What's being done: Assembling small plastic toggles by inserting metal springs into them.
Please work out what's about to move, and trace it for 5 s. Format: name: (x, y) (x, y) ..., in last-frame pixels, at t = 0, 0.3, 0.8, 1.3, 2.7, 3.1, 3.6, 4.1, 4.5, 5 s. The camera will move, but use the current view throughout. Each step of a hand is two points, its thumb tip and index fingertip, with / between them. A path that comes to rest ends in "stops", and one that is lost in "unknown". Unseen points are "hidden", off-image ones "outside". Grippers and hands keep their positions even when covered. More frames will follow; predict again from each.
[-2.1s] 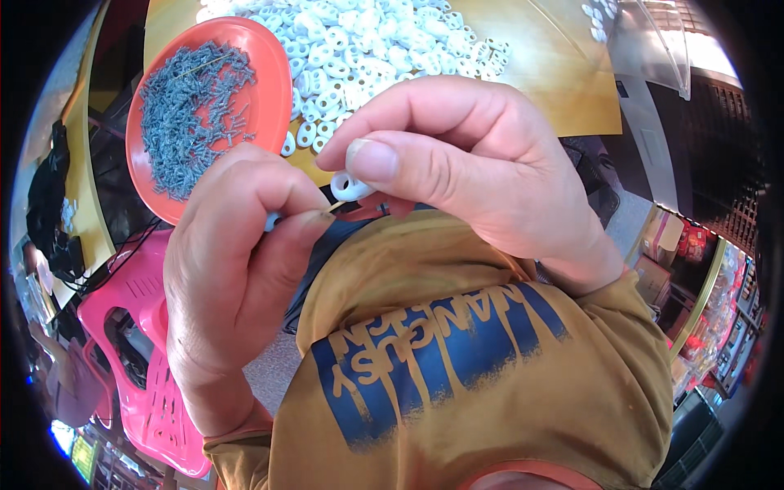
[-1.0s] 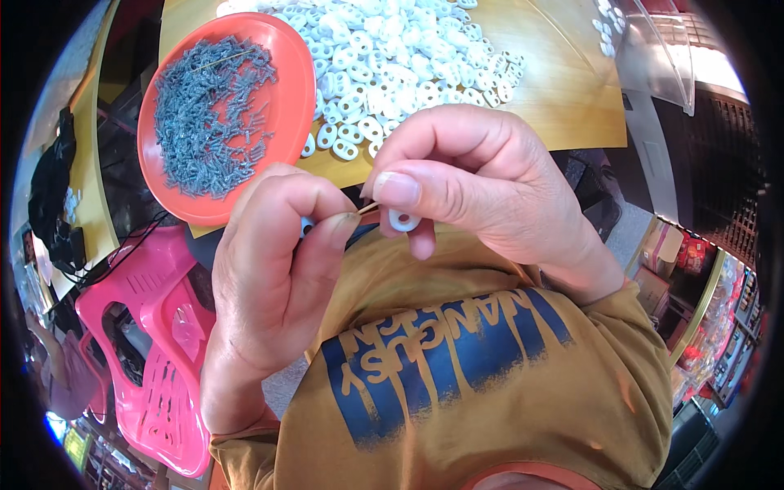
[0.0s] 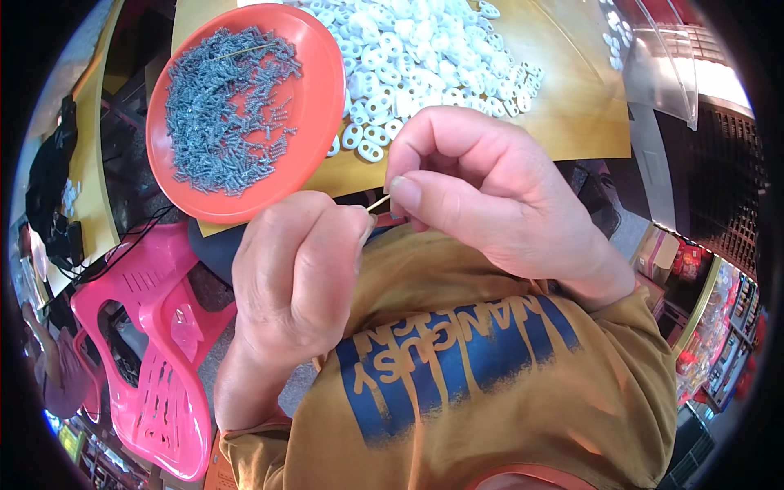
wooden toothpick: (377, 203) (367, 206) (366, 209) (369, 202) (260, 144) stops
white oval toggle shell: (420, 192) (416, 177) (413, 182) (435, 178) (406, 167) (441, 166) (487, 166) (525, 180) (527, 254) (521, 256)
white toggle plunger: hidden hidden hidden hidden hidden (321, 224) (379, 205) (426, 222) (441, 285) (421, 315)
small metal spring: hidden hidden hidden hidden (388, 191) (380, 200) (438, 184) (480, 195) (479, 277) (462, 286)
left hand: (341, 219)/(353, 205) (346, 222)/(349, 212) (342, 219)/(342, 213) (322, 226)/(342, 209) (370, 197)/(370, 192) (362, 207)/(353, 200) (382, 223)/(388, 138) (416, 215)/(411, 179) (429, 291)/(418, 260) (394, 330)/(405, 299)
right hand: (401, 196)/(398, 193) (386, 192)/(391, 194) (400, 196)/(396, 201) (419, 198)/(415, 197) (412, 176)/(386, 153) (437, 184)/(408, 192) (470, 171)/(451, 196) (514, 186)/(489, 205) (503, 266)/(484, 265) (499, 277)/(473, 276)

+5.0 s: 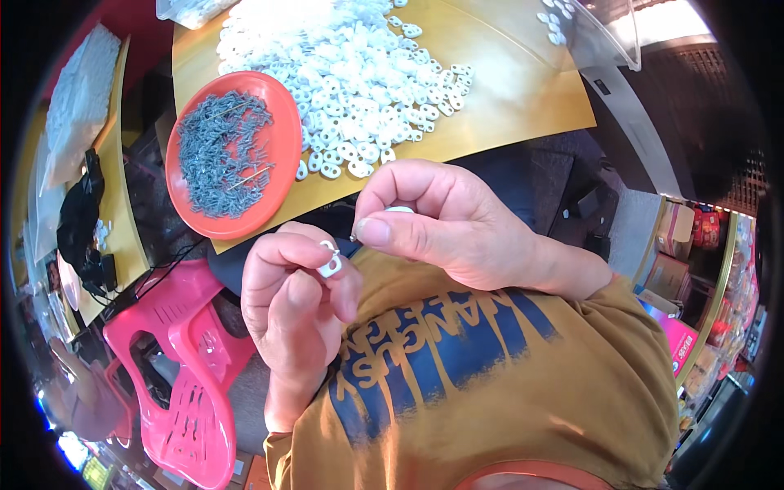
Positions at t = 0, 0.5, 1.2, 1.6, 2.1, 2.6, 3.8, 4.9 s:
white oval toggle shell: (399, 211) (368, 156) (367, 140) (369, 140) (382, 152) (373, 152) (381, 156) hidden
white toggle plunger: (330, 262) (304, 208) (316, 186) (320, 182) (326, 183) (320, 184) (327, 178) (335, 173)
small metal spring: (353, 238) (320, 189) (325, 165) (328, 164) (336, 175) (334, 171) (334, 176) (349, 170)
left hand: (307, 270)/(320, 253) (296, 220)/(290, 192) (315, 199)/(294, 168) (318, 191)/(296, 166) (323, 203)/(309, 171) (316, 205)/(298, 173) (327, 194)/(317, 171) (330, 181)/(322, 163)
right hand: (377, 226)/(366, 232) (344, 178)/(328, 178) (348, 163)/(331, 155) (351, 165)/(334, 157) (356, 172)/(351, 161) (353, 181)/(337, 166) (352, 175)/(350, 173) (394, 120)/(365, 143)

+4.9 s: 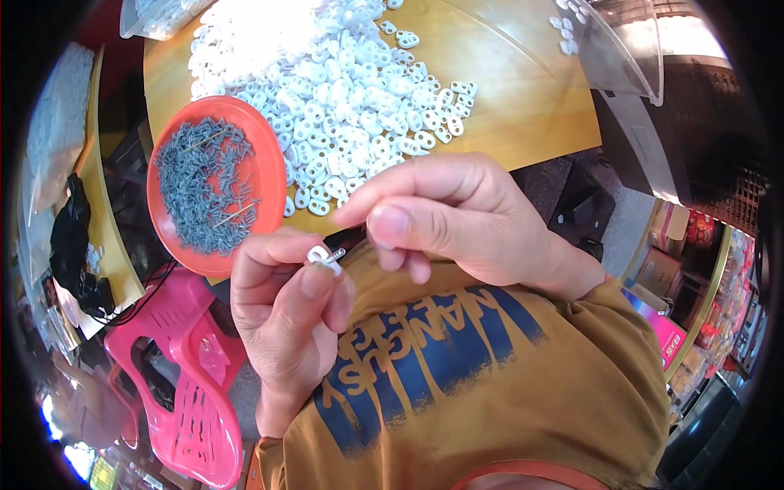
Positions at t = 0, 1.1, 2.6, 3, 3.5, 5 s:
white oval toggle shell: hidden (358, 229) (355, 235) (352, 248) (358, 236) (367, 247)
white toggle plunger: (322, 258) (329, 252) (329, 254) (334, 255) (344, 253) (366, 264)
left hand: (318, 271)/(307, 245) (324, 263)/(311, 242) (325, 264)/(313, 248) (329, 261)/(312, 246) (330, 269)/(325, 241) (348, 284)/(328, 227)
right hand: (384, 215)/(352, 232) (386, 237)/(335, 232) (378, 244)/(324, 225) (375, 249)/(321, 234) (383, 239)/(338, 218) (377, 290)/(331, 235)

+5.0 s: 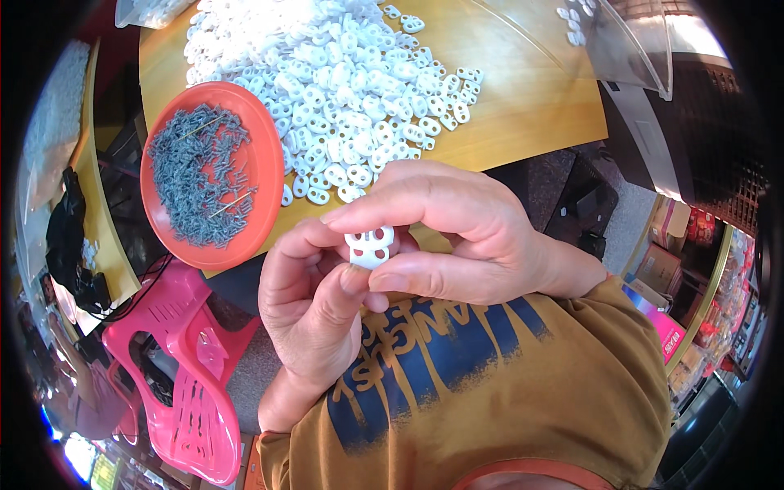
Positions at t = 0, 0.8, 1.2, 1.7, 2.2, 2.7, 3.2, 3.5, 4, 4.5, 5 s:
white oval toggle shell: (370, 238) (370, 249) (356, 248) (366, 241) (360, 242) (552, 31) hidden hidden hidden hidden hidden
white toggle plunger: (369, 256) (370, 261) (357, 259) (362, 251) (360, 254) (548, 38) hidden hidden hidden hidden hidden
left hand: (349, 278)/(328, 216) (360, 285)/(335, 244) (351, 281)/(326, 240) (356, 272)/(336, 239) (355, 275)/(330, 239) (319, 262)/(306, 233) (344, 245)/(336, 227) (403, 199)/(408, 181) (443, 117)/(453, 96) (465, 94)/(469, 81) (474, 86)/(472, 76)
right hand: (381, 285)/(331, 224) (392, 278)/(337, 238) (387, 274)/(316, 241) (394, 256)/(336, 235) (391, 257)/(328, 228) (560, 59)/(551, 12) (635, 1)/outside (525, 104)/(532, 96) (493, 119)/(499, 103) (497, 116)/(503, 111) (490, 122)/(498, 105)

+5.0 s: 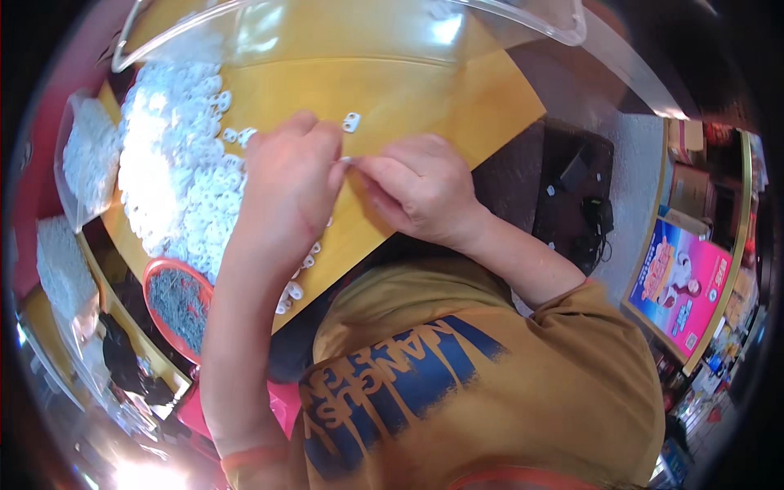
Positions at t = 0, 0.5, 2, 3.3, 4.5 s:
white toggle plunger: (345, 160) hidden (256, 390) (235, 403) (242, 398)
left hand: (332, 162)/(321, 155) (318, 297)/(311, 288) (261, 390)/(254, 385) (238, 404)/(228, 392) (245, 400)/(237, 389)
right hand: (373, 183)/(365, 168) (369, 166)/(363, 160) (208, 306)/(204, 299) (247, 395)/(231, 401) (256, 390)/(239, 399)

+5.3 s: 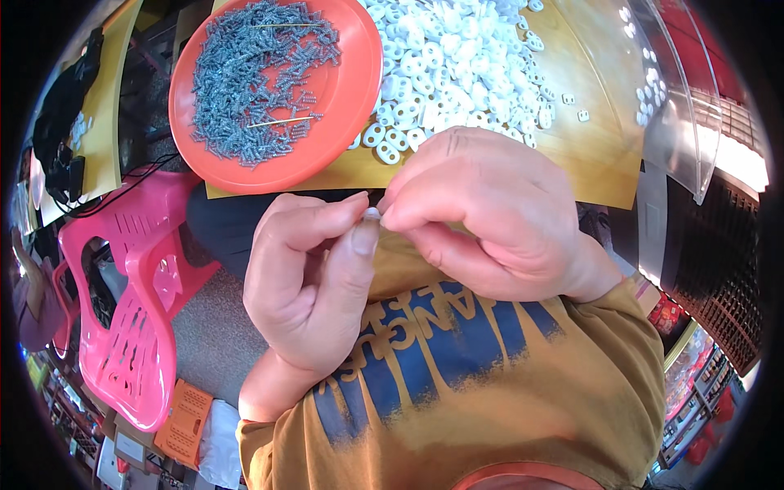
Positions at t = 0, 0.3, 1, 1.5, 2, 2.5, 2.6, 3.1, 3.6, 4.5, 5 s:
white toggle plunger: (371, 216) (365, 221) (360, 214) (366, 214) (361, 211) (362, 211) (358, 214) (364, 215) (373, 194) (400, 193) (404, 189)
small metal spring: (382, 219) (380, 215) (375, 215) (379, 215) (378, 212) (378, 208) (382, 208) hidden hidden (408, 191) (415, 187)
left hand: (364, 230)/(354, 209) (345, 229)/(345, 198) (345, 227)/(342, 197) (353, 226)/(352, 200) (351, 224)/(347, 206) (351, 228)/(340, 192) (351, 230)/(320, 182) (357, 229)/(341, 197) (374, 203)/(359, 180) (394, 196)/(381, 171) (397, 195)/(382, 167)
right hand: (410, 219)/(397, 218) (407, 215)/(402, 207) (404, 220)/(392, 199) (399, 224)/(408, 212) (388, 213)/(391, 199) (393, 215)/(390, 192) (394, 224)/(387, 193) (407, 213)/(408, 206) (431, 208)/(439, 192) (546, 133)/(556, 126) (555, 135)/(557, 129)

